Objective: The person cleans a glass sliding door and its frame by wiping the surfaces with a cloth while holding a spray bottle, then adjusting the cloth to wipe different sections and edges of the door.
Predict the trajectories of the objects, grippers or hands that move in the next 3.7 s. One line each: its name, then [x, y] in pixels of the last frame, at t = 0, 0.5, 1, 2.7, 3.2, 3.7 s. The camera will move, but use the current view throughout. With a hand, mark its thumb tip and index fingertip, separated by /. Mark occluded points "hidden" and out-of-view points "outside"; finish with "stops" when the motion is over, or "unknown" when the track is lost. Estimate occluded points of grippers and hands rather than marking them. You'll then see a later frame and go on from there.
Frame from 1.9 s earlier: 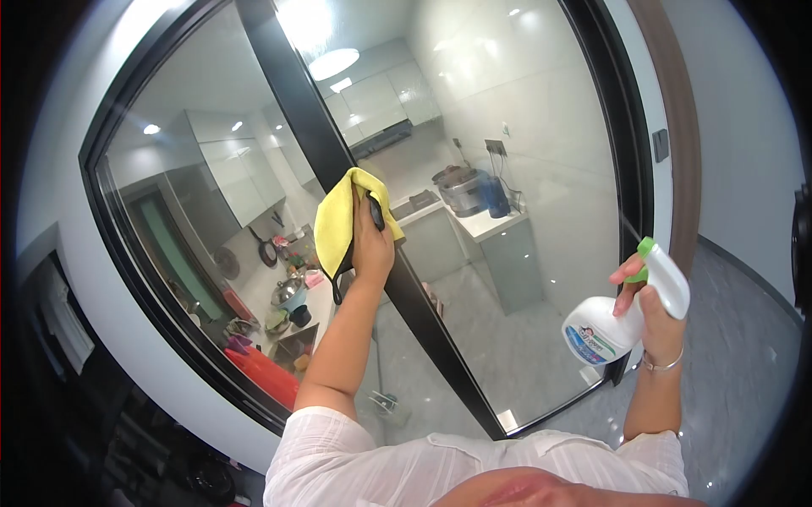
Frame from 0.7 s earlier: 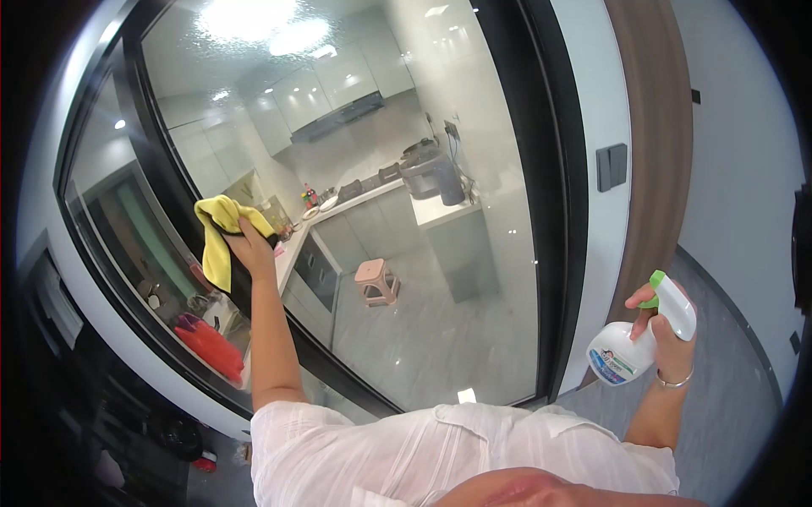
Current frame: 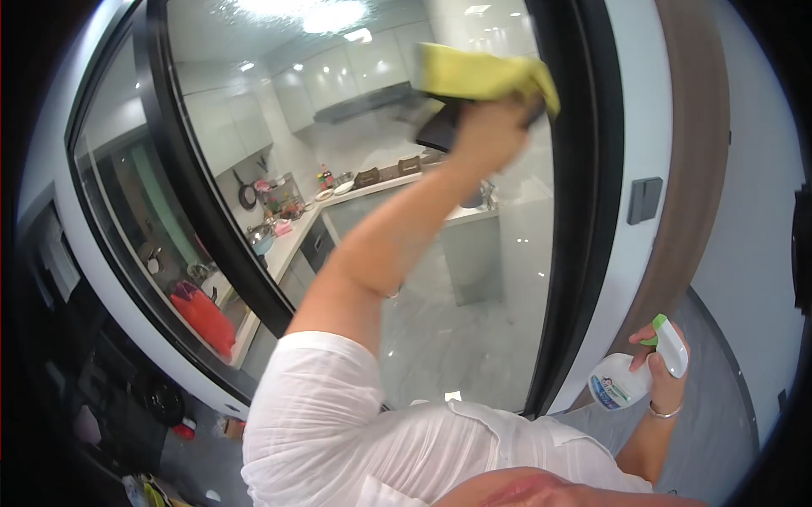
yellow and grey cleaning cloth: [482, 86] [205, 108] [519, 7] [146, 37] outside hidden
white spray bottle with green trigger: [631, 374] [631, 374] [632, 379] [644, 333] [623, 243] [616, 253]
left hand: [521, 125]/[534, 101] [248, 95]/[215, 89] [579, 32]/outside [175, 5]/[147, 17] unknown
right hand: [653, 355]/[649, 330] [654, 354]/[650, 331] [658, 357]/[648, 332] [675, 305]/[657, 274] [657, 203]/[641, 192] [642, 188]/[628, 185]

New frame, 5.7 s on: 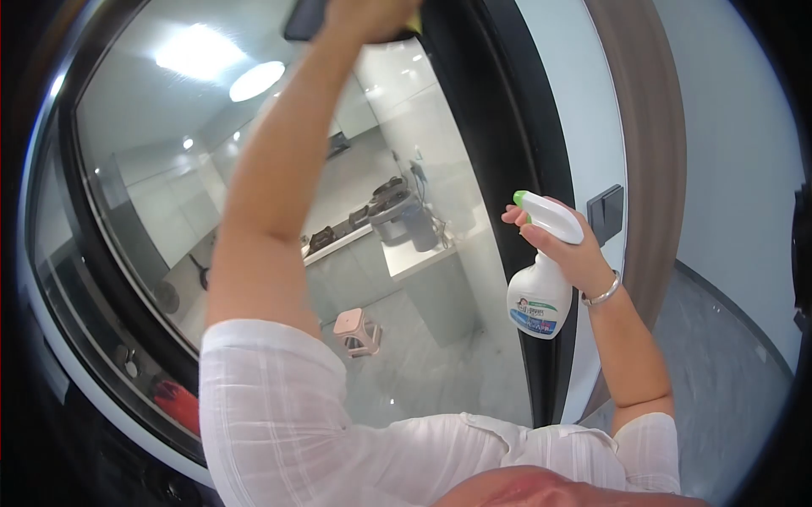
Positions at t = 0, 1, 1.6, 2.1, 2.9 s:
yellow and grey cleaning cloth: [343, 19] [128, 85] [158, 110] [228, 110] [390, 137]
white spray bottle with green trigger: [542, 281] [554, 391] [475, 381] [464, 415] [443, 467]
left hand: [423, 3]/outside [150, 56]/[137, 34] [203, 20]/[177, 18] unknown
right hand: [523, 240]/[521, 229] [565, 379]/[560, 342] [498, 372]/[481, 344] unknown

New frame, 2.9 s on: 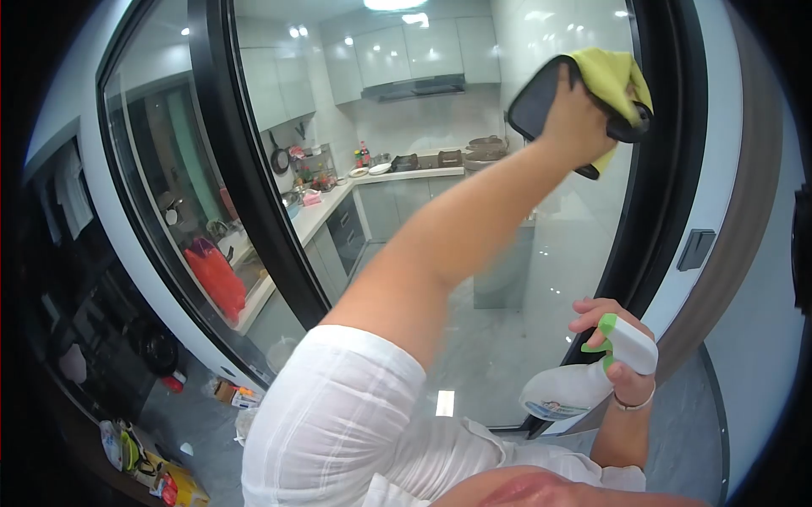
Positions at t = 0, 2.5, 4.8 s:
yellow and grey cleaning cloth: [594, 99] hidden [616, 201]
white spray bottle with green trigger: [577, 380] hidden [608, 414]

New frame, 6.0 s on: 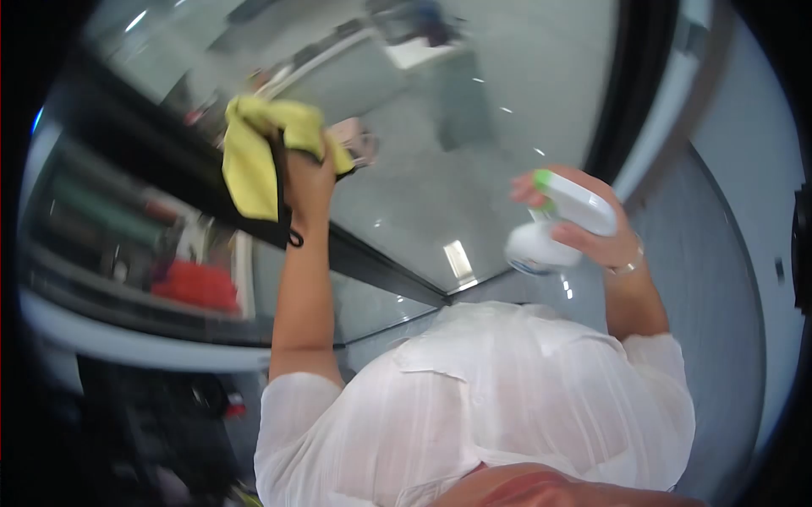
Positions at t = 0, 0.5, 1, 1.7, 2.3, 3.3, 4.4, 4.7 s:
yellow and grey cleaning cloth: [273, 146] [414, 158] [619, 274] [642, 336] [649, 354] [612, 364] [475, 235] [471, 168]
white spray bottle with green trigger: [552, 234] [599, 384] outside outside outside hidden hidden hidden
left hand: [321, 132]/[284, 116] [427, 175]/[429, 161] [640, 251]/[633, 245] [662, 328]/[655, 320] [666, 343]/[659, 334] [563, 284]/[579, 295] [393, 178]/[418, 163] [386, 131]/[415, 133]
right hand: [553, 232]/[534, 196] [584, 397]/[602, 384] outside outside outside [688, 361]/[664, 345] [561, 179]/[545, 153] [562, 155]/[535, 158]

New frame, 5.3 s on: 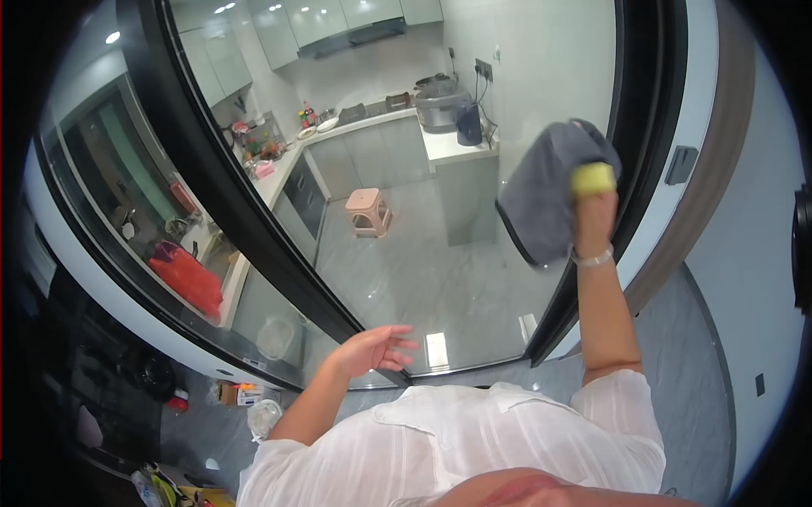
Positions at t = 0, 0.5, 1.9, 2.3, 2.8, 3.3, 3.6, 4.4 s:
yellow and grey cleaning cloth: [556, 188] [598, 72] hidden [380, 328] [250, 218] [354, 300] [279, 214] [515, 217]
left hand: [389, 326]/[412, 330] [335, 373]/[353, 371] unknown
right hand: [579, 179]/[570, 151] [570, 77]/[610, 58] unknown

